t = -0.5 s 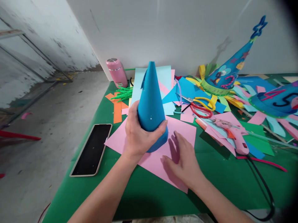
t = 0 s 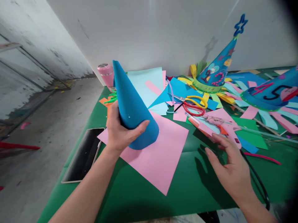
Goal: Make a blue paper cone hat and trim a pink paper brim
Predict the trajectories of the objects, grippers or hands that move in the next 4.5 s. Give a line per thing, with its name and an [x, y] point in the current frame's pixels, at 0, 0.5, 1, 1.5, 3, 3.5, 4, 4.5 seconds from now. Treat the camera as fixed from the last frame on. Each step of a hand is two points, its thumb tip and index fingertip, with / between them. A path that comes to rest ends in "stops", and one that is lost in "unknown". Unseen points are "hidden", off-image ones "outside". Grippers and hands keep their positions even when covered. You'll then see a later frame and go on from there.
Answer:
blue paper cone: [133, 110] [134, 108] [132, 107] [124, 106] [127, 105] [127, 106] [128, 106] [132, 108]
left hand: [146, 121]/[129, 100] [147, 110]/[132, 100] [143, 105]/[128, 96] [132, 96]/[118, 91] [136, 100]/[124, 96] [137, 101]/[123, 97] [137, 101]/[124, 97] [142, 107]/[127, 97]
right hand: [209, 150]/[213, 136] [237, 145]/[243, 133] [171, 153]/[169, 141] [153, 143]/[155, 140] [153, 146]/[153, 141] [153, 152]/[150, 145] [152, 154]/[150, 146] [166, 152]/[162, 148]

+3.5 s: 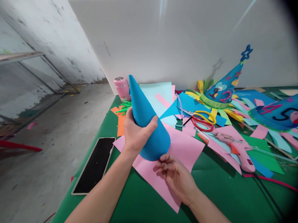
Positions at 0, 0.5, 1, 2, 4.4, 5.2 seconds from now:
blue paper cone: [146, 120] [146, 121] [150, 123] [158, 127] [154, 128] [154, 128]
pink hot glue gun: [237, 145] [237, 145] [237, 145] [237, 145] [272, 143] [214, 148]
left hand: [155, 117]/[143, 112] [156, 117]/[143, 112] [160, 123]/[146, 112] [168, 127]/[153, 117] [221, 170]/[216, 184] unknown
right hand: [167, 168]/[164, 160] [166, 169]/[163, 161] [180, 169]/[175, 163] [261, 157]/[264, 148] [274, 160]/[268, 158] [220, 167]/[217, 155]

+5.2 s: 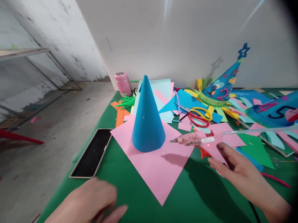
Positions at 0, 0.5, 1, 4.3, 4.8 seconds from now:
pink hot glue gun: [206, 141] [205, 148] hidden [199, 148] [203, 153]
right hand: [210, 157]/[209, 147] [206, 164]/[202, 154] unknown

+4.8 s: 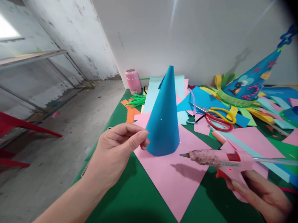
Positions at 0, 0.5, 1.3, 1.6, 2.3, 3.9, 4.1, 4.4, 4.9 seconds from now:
blue paper cone: [164, 118] [164, 118] [164, 118] [164, 118] [165, 111] [168, 108] stops
pink hot glue gun: [228, 162] [226, 162] [224, 164] [223, 162] hidden hidden [188, 174] [183, 180] [176, 184]
left hand: [145, 132]/[145, 139] [130, 140]/[132, 146] [135, 128]/[137, 125] [132, 125]/[133, 108] [187, 108]/[176, 93] [187, 100]/[173, 105] [188, 101]/[170, 107] [187, 99]/[173, 105] [186, 101]/[170, 108]

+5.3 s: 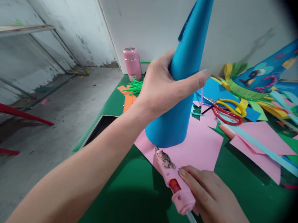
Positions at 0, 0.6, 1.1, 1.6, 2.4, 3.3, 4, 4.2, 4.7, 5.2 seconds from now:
pink hot glue gun: [175, 182] [171, 181] [173, 180] [174, 181] [179, 181] [187, 182] [189, 182] [190, 182] [193, 182] [197, 179]
left hand: [210, 71]/[188, 82] [211, 73]/[188, 82] [214, 76]/[191, 82] [214, 76]/[191, 82] [215, 77]/[190, 82] [223, 83]/[182, 87] [220, 83]/[186, 87] [218, 82]/[188, 86] [218, 81]/[192, 85] [222, 84]/[193, 85]
right hand: [190, 194]/[179, 174] [188, 192]/[175, 172] [187, 191]/[175, 170] [191, 192]/[177, 173] [200, 191]/[183, 173] [207, 192]/[191, 174] [209, 191]/[193, 174] [209, 190]/[194, 174] [212, 191]/[197, 174] [215, 190]/[202, 171]

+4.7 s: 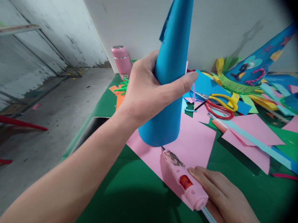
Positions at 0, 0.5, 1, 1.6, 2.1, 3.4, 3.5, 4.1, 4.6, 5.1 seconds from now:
blue paper cone: [166, 87] [167, 85] [167, 85] [168, 84] [168, 84] [169, 81] stops
pink hot glue gun: [186, 180] [190, 177] [194, 176] [196, 175] [193, 175] [199, 169] [200, 168] [202, 164] [203, 161] [204, 158]
left hand: [201, 80]/[175, 84] [204, 82]/[176, 84] [202, 78]/[179, 81] stops
right hand: [204, 188]/[190, 172] [206, 186]/[194, 169] [209, 187]/[197, 169] [213, 185]/[199, 167] [210, 186]/[197, 169] [213, 182]/[203, 163] [213, 181]/[203, 162] [213, 179]/[205, 159] [215, 175]/[207, 156] [215, 173]/[206, 154]

